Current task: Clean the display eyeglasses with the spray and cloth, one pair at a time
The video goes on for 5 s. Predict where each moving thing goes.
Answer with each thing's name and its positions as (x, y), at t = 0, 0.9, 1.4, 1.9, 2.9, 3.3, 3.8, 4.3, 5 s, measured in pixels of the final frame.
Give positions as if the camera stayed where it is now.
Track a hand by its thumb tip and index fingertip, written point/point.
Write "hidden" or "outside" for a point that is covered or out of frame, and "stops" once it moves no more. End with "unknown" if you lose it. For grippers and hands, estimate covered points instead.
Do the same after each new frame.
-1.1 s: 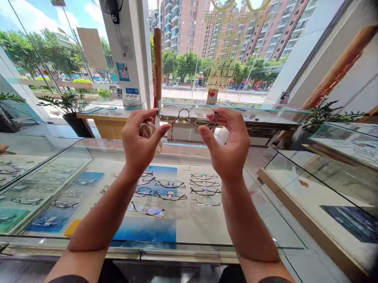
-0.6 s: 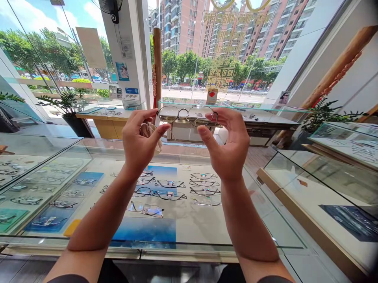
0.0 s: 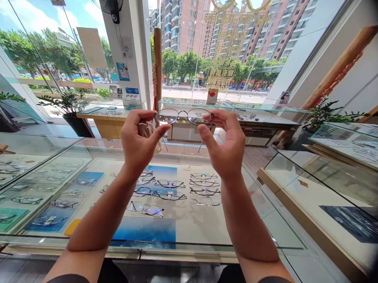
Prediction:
thin round metal-framed eyeglasses: (183, 117) (181, 113) (180, 115) (179, 116) (184, 120) (185, 124) (185, 133) (186, 133) (177, 126)
beige cleaning cloth: (148, 130) (144, 128) (152, 136) (147, 129) (151, 134) (156, 135) (161, 141) (163, 140) (164, 163)
left hand: (172, 126)/(157, 115) (171, 125)/(154, 107) (170, 123)/(155, 105) (171, 125)/(148, 107) (176, 131)/(154, 110) (178, 135)/(160, 109) (181, 139)/(171, 113) (180, 139)/(170, 111) (182, 132)/(179, 134)
right hand: (200, 126)/(207, 115) (196, 126)/(203, 113) (195, 129)/(205, 110) (208, 122)/(204, 110) (213, 120)/(210, 116) (209, 123)/(207, 118) (191, 133)/(191, 135) (191, 131)/(190, 135) (182, 136)/(179, 138)

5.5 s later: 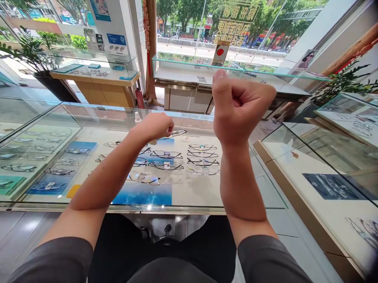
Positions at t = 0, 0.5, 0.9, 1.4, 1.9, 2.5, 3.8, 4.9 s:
thin round metal-framed eyeglasses: (176, 131) (171, 145) (166, 146) stops
black-framed eyeglasses: hidden hidden hidden (137, 147) (136, 149) (167, 121) (168, 132) (175, 140)
beige cleaning cloth: hidden hidden hidden hidden hidden (157, 154) (159, 159) (160, 162)
left hand: (165, 133)/(166, 135) (167, 145)/(169, 145) (166, 139)/(167, 141) (128, 160)/(130, 159) (125, 158)/(126, 158) (170, 125)/(165, 128) (169, 133)/(167, 136) (175, 140)/(171, 144)
right hand: (220, 70)/(205, 99) (213, 65)/(230, 115) (217, 71)/(209, 113) unknown

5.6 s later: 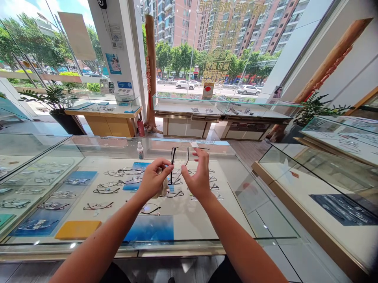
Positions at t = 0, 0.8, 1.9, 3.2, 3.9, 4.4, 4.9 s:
black-framed eyeglasses: (174, 164) (173, 160) (183, 158) (185, 156) (186, 156) (180, 162) (170, 171)
beige cleaning cloth: (162, 187) (162, 184) (135, 170) (147, 163) (154, 186) (151, 187) (146, 189)
small spray bottle: (140, 149) (140, 149) (140, 149) (136, 142) (147, 155) (145, 160) (155, 165)
left hand: (173, 165)/(171, 169) (173, 164)/(171, 168) (137, 150)/(134, 142) (140, 143)/(127, 132) (155, 163)/(156, 157) (137, 145)/(151, 169) (160, 155)/(155, 174)
right hand: (184, 166)/(192, 148) (170, 176)/(170, 166) (177, 167)/(177, 159) (178, 165)/(178, 158) (180, 164)/(179, 157) (176, 169)/(172, 165) (170, 179)/(162, 176)

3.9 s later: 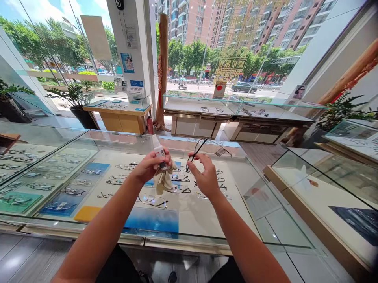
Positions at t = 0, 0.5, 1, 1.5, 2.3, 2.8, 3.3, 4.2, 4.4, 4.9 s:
black-framed eyeglasses: (195, 154) (189, 159) (179, 168) (188, 159) (191, 157) (190, 158) (191, 158) (183, 164) (180, 169) (182, 168)
beige cleaning cloth: (163, 180) (161, 181) (155, 183) (158, 182) (124, 167) hidden hidden (164, 166) (165, 167) (169, 163)
small spray bottle: (158, 150) (156, 155) (165, 161) (170, 166) (114, 137) (121, 147) stops
left hand: (165, 159)/(166, 153) (150, 140)/(161, 164) (170, 151)/(164, 169) (175, 158)/(166, 174) (123, 138)/(119, 143) (127, 149)/(124, 151) (106, 139)/(111, 144) (162, 156)/(164, 146) (164, 162)/(167, 148) (172, 156)/(167, 145)
right hand: (188, 161)/(188, 155) (185, 166)/(180, 161) (179, 175)/(171, 172) (188, 163)/(180, 159) (190, 161)/(183, 157) (189, 162)/(182, 159) (190, 161)/(183, 158) (185, 165)/(176, 167) (183, 168)/(174, 173) (184, 170)/(175, 174)

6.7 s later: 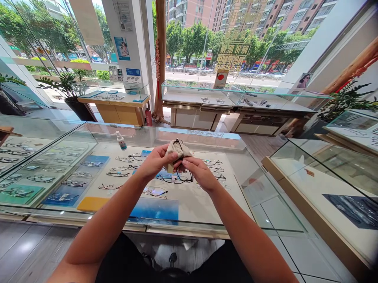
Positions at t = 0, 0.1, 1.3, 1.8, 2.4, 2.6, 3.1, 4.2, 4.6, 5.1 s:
black-framed eyeglasses: (181, 161) (182, 161) (182, 163) (185, 162) (185, 160) (200, 149) (190, 150) (192, 149) (187, 153) (190, 151)
beige cleaning cloth: (177, 152) (177, 152) (175, 158) (175, 158) (177, 155) (176, 155) (184, 170) (181, 169) (179, 171) (183, 168)
left hand: (179, 154)/(179, 155) (181, 156)/(179, 156) (175, 148)/(175, 155) (177, 154)/(178, 153) (172, 143)/(178, 147) (171, 142)/(178, 146) (189, 158)/(186, 168) (190, 161)/(190, 156) (182, 151)/(182, 161) (191, 165)/(188, 163)
right hand: (182, 161)/(174, 168) (182, 161)/(174, 168) (182, 162)/(176, 173) (184, 160)/(178, 171) (188, 156)/(180, 167) (204, 146)/(194, 154) (194, 150)/(183, 154) (190, 152)/(180, 150) (187, 158)/(174, 159) (191, 154)/(178, 152)

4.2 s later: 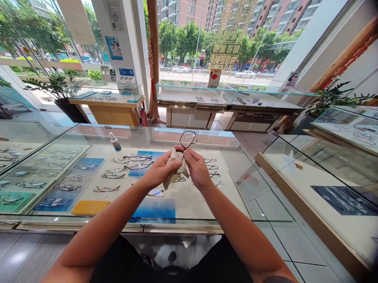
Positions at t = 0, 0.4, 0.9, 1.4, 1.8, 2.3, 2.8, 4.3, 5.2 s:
black-framed eyeglasses: (185, 148) (181, 151) (184, 150) (183, 150) (181, 151) (195, 146) (193, 145) (192, 146) (186, 153)
beige cleaning cloth: (175, 167) (173, 169) (177, 167) (175, 166) (171, 172) (157, 153) (93, 137) hidden (93, 164)
left hand: (183, 159)/(184, 155) (176, 150)/(176, 159) (184, 163)/(182, 161) (181, 159)/(181, 163) (177, 152)/(176, 161) (149, 134)/(151, 145) (96, 132)/(84, 122) unknown
right hand: (183, 151)/(174, 149) (180, 156)/(168, 158) (184, 152)/(172, 151) (187, 151)/(174, 149) (177, 160)/(166, 153) (195, 147)/(186, 142) (195, 147)/(186, 145) (195, 148)/(185, 146) (189, 154)/(179, 158)

